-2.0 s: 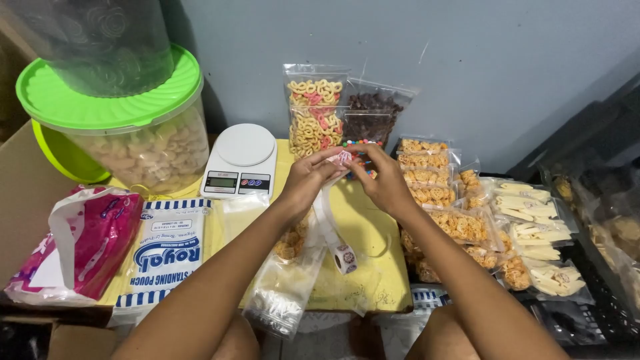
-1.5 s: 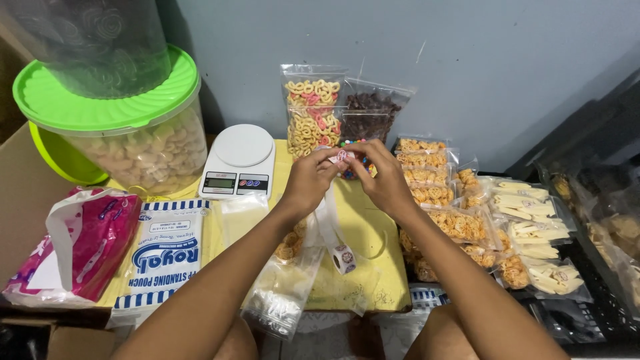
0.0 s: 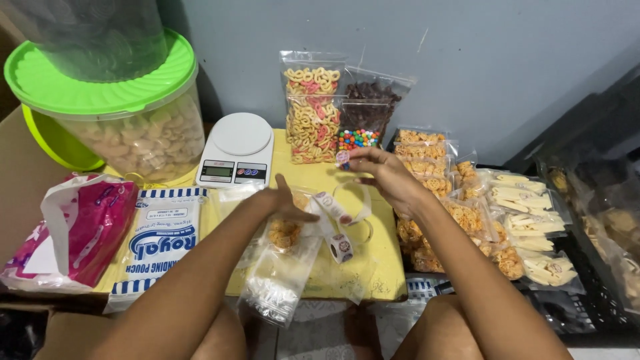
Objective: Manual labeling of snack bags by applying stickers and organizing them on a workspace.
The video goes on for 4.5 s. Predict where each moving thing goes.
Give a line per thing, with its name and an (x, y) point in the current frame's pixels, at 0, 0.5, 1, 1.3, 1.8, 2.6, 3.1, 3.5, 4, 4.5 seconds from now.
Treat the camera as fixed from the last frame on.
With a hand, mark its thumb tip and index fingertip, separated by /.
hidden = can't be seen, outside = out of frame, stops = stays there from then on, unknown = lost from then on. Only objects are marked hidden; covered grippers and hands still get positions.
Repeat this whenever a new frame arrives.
round pink and white sticker: (343, 157) (327, 152) (314, 146) (315, 144) (316, 143) (323, 145) (327, 145) (305, 139) (311, 137) (308, 133)
clear bag of orange snacks: (286, 226) (292, 162) (315, 149) (313, 148) (315, 146) (326, 151) (323, 155) (308, 150) stops
white tissue: (313, 222) (313, 222) (313, 222) (313, 222) (313, 222) (313, 222) (313, 222) (313, 222) (297, 220) (297, 201)
left hand: (321, 223)/(279, 179) (305, 175)/(276, 152) (330, 166)/(302, 138) (328, 146)/(305, 133) (321, 141)/(304, 128) (322, 137)/(321, 131) (316, 137)/(320, 131) (314, 135)/(298, 129) (314, 134)/(300, 123) (319, 129)/(299, 122)
right hand: (349, 164)/(347, 156) (337, 166)/(331, 150) (329, 159)/(320, 145) (329, 155)/(319, 141) (330, 151)/(319, 139) (325, 143)/(344, 111) (325, 144)/(344, 112) (344, 135)/(344, 127) (306, 210)/(309, 182) (316, 193)/(321, 174)

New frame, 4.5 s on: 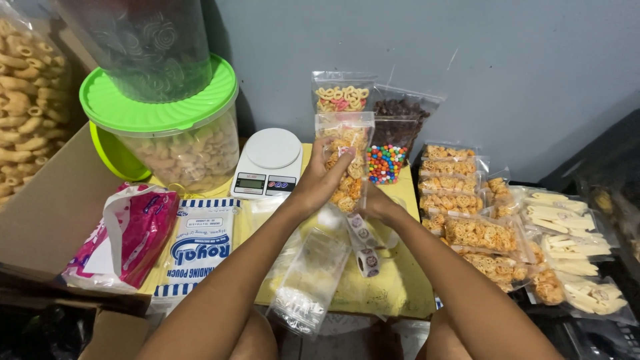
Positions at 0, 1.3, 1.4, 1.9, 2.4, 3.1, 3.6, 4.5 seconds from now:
round pink and white sticker: (345, 151) (321, 135) (325, 135) hidden hidden hidden hidden hidden
clear bag of orange snacks: (346, 164) (319, 141) (322, 140) (360, 175) (369, 190) (344, 192) (347, 192) (349, 195)
white tissue: (331, 215) (332, 164) (334, 162) (360, 132) (366, 146) (389, 169) (376, 174) (369, 177)
left hand: (357, 148)/(335, 139) (288, 134)/(300, 127) (293, 127)/(308, 123) (378, 173)/(361, 140) (371, 162)/(374, 151) (345, 166)/(351, 171) (346, 173)/(347, 171) (353, 174)/(354, 169)
right hand: (346, 207)/(351, 188) (318, 199)/(309, 186) (319, 192)/(310, 172) (360, 151)/(357, 132) (374, 155)/(363, 144) (383, 158)/(382, 160) (366, 167)/(373, 161) (377, 154)/(376, 155)

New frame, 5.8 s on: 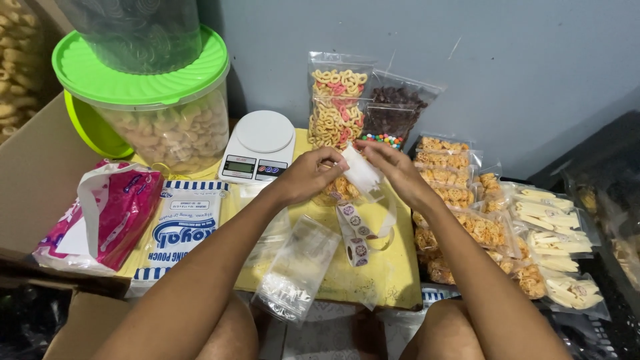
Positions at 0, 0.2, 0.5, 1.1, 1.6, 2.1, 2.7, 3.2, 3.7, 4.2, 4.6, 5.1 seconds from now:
clear bag of orange snacks: (343, 185) (344, 188) (343, 187) (342, 177) (336, 179) (335, 180) (333, 181) (335, 183) (338, 181) (342, 174) (332, 181) (330, 182)
white tissue: (361, 170) (361, 176) (362, 176) (361, 161) (357, 174) (357, 176) (356, 175) (361, 147) (358, 152) (360, 147) (362, 142) (353, 175)
left hand: (343, 167)/(348, 161) (346, 170)/(350, 165) (346, 170)/(349, 164) (355, 159)/(343, 148) (353, 157)/(335, 140) (353, 159)/(338, 138) (350, 162)/(339, 140) (335, 162)/(335, 152) (346, 157)/(330, 145) (349, 147)/(337, 162) (342, 148)/(332, 161) (345, 151)/(332, 163)
right hand: (364, 151)/(355, 141) (359, 168)/(349, 156) (360, 173)/(352, 173) (366, 152)/(365, 133) (356, 164)/(346, 163) (354, 167)/(345, 163) (351, 166)/(345, 162) (353, 167)/(354, 163) (346, 173)/(350, 167) (351, 160)/(353, 160) (363, 152)/(370, 130) (346, 160)/(346, 157)

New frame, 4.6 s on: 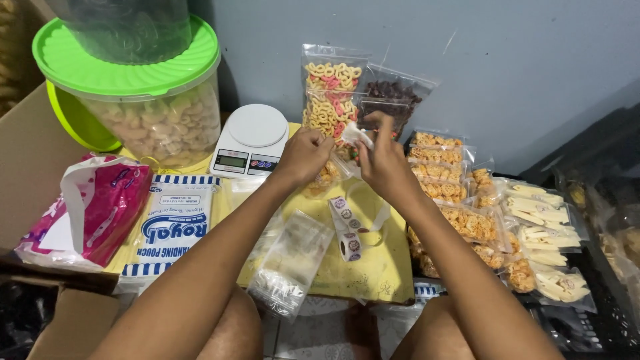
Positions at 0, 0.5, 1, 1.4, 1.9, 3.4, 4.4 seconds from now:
clear bag of orange snacks: (325, 176) (322, 177) (336, 177) (340, 169) (333, 176) (328, 168) (305, 160)
white tissue: (355, 136) (346, 169) (359, 179) (365, 170) (363, 170) (362, 164) (369, 192)
left hand: (335, 142)/(325, 156) (337, 145)/(324, 157) (348, 155)/(334, 163) (342, 152)/(345, 131) (350, 139)/(357, 139) (341, 130)/(346, 133) (344, 129)/(341, 138)
right hand: (356, 147)/(363, 124) (339, 155)/(338, 151) (349, 166)/(350, 160) (358, 160)/(353, 152) (355, 153)/(352, 141) (355, 147)/(352, 128) (358, 177)/(349, 166)

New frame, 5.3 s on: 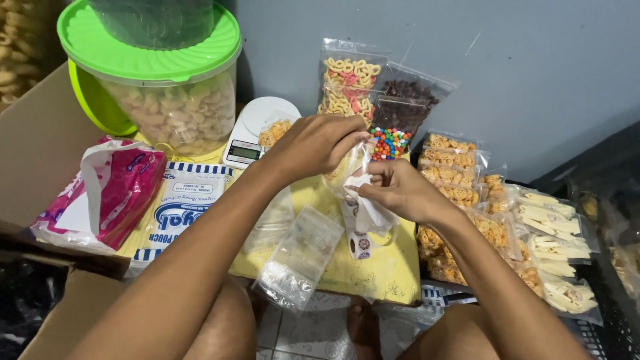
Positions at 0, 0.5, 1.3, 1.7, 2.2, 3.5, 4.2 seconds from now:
clear bag of orange snacks: (322, 155) (325, 160) (326, 153) (325, 145) (334, 164) (338, 180) (348, 175)
white tissue: (368, 205) (377, 188) (385, 177) (381, 193) (378, 183) (399, 167) (398, 179)
left hand: (360, 136)/(365, 138) (368, 142)/(376, 139) (373, 128)/(368, 134) (370, 121)/(363, 128) (356, 126)/(355, 135) (387, 124)/(381, 148) (376, 142)/(394, 138)
right hand: (365, 191)/(356, 186) (375, 164)/(364, 158) (373, 159)/(371, 150) (365, 185)/(357, 169) (369, 180)/(371, 164) (391, 152)/(387, 144) (391, 160)/(390, 145)

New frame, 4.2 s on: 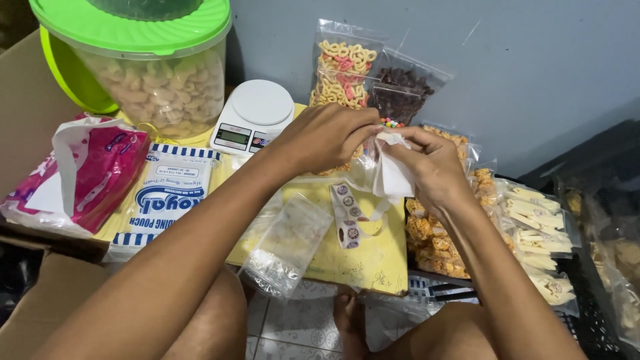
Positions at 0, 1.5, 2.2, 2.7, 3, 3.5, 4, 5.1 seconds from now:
round pink and white sticker: hidden hidden hidden hidden hidden hidden (422, 149) (505, 322)
clear bag of orange snacks: (340, 163) (339, 169) (346, 152) (386, 162) (397, 161) (421, 164) (411, 150) outside
white tissue: (391, 168) (388, 176) (409, 166) (424, 153) (432, 155) (455, 177) (483, 170) outside
left hand: (369, 129)/(388, 125) (369, 135)/(382, 139) (355, 99)/(358, 104) (390, 126)/(397, 111) (398, 119)/(404, 112) (410, 115)/(410, 99) (431, 169)/(424, 112) (463, 266)/(455, 253)
right hand: (384, 148)/(384, 133) (381, 154)/(379, 139) (409, 145)/(397, 132) (412, 121)/(408, 119) (426, 114)/(420, 113) (420, 174)/(419, 157) (469, 173)/(480, 133) outside

